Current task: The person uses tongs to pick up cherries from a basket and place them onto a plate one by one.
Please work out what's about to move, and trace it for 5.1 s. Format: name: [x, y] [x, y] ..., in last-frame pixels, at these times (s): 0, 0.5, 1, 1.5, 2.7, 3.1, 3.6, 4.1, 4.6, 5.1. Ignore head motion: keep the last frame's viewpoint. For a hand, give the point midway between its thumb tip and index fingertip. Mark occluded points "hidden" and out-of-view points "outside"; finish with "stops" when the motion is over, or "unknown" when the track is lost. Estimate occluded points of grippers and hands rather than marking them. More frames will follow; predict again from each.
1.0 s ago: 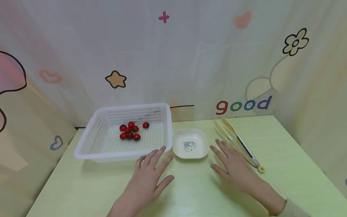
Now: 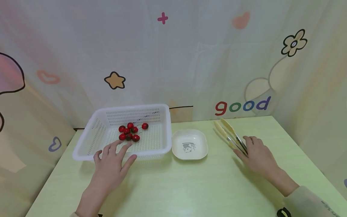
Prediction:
yellow and steel tongs: [237, 143] [237, 144] [237, 143] [234, 141] [230, 133] [227, 129] [221, 127] [214, 123] [203, 120] [192, 120]
left hand: [138, 147] [132, 149] [129, 151] stops
right hand: [237, 142] [238, 149] [239, 152] [240, 148] [235, 138] [232, 134] [224, 128] [219, 124] [209, 121] [199, 121]

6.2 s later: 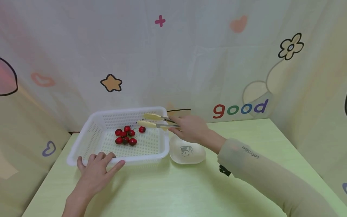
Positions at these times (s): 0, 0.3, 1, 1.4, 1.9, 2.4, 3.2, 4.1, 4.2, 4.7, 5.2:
yellow and steel tongs: [165, 122] [160, 125] [156, 127] [155, 128] [155, 128] [155, 129] [154, 127] [155, 123] [156, 123] [161, 124] [168, 124]
red cherry: [142, 130] [142, 130] [142, 130] [142, 130] [142, 130] [142, 129] [138, 126] [135, 121] [135, 121] [137, 120] [144, 119]
right hand: [171, 124] [166, 126] [164, 129] [162, 129] [162, 131] [162, 131] [161, 128] [162, 125] [163, 125] [167, 126] [175, 126]

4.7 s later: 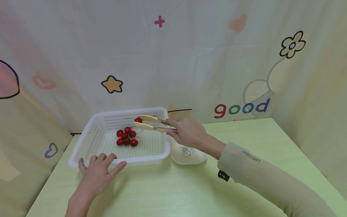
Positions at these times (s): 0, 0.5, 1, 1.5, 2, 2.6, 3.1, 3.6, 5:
yellow and steel tongs: [162, 125] [169, 125] [180, 126] [191, 128] [200, 132] [208, 138] [210, 143] stops
red cherry: [138, 121] [144, 119] [154, 118] [164, 119] [173, 122] [182, 129] [185, 136] [185, 137] [186, 145]
right hand: [168, 126] [176, 127] [187, 127] [197, 130] [206, 134] [213, 140] [215, 144] stops

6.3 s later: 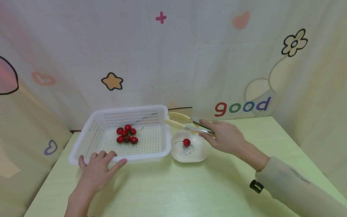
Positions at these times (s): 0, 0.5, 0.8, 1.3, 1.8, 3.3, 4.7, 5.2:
yellow and steel tongs: [193, 125] [180, 126] [172, 126] [161, 129] [155, 133] [152, 134] [164, 127] [174, 126]
red cherry: [134, 140] [134, 140] [134, 140] [134, 140] [134, 140] [133, 137] [140, 127] [147, 123]
right hand: [200, 127] [187, 127] [179, 128] [169, 130] [163, 134] [160, 136] [172, 129] [183, 128]

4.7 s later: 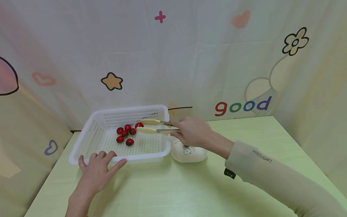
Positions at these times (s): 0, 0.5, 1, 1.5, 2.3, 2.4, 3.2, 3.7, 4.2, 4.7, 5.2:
yellow and steel tongs: [164, 127] [174, 126] [189, 125] [203, 128] [207, 142] [207, 143] [206, 145] [204, 134] [193, 125] [181, 122] [171, 122]
red cherry: [139, 127] [147, 123] [160, 119] [173, 121] [179, 137] [180, 138] [178, 146] stops
right hand: [172, 128] [182, 127] [197, 127] [210, 131] [213, 144] [212, 144] [211, 145] [210, 135] [201, 127] [189, 125] [180, 125]

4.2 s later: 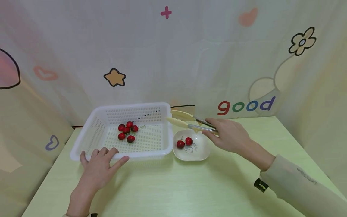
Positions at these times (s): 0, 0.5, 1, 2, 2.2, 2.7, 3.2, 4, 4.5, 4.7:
yellow and steel tongs: [196, 124] [184, 121] [174, 120] [159, 121] [157, 123] [154, 125] [152, 126] stops
right hand: [204, 126] [191, 124] [182, 123] [169, 124] [166, 125] [165, 128] [161, 128] stops

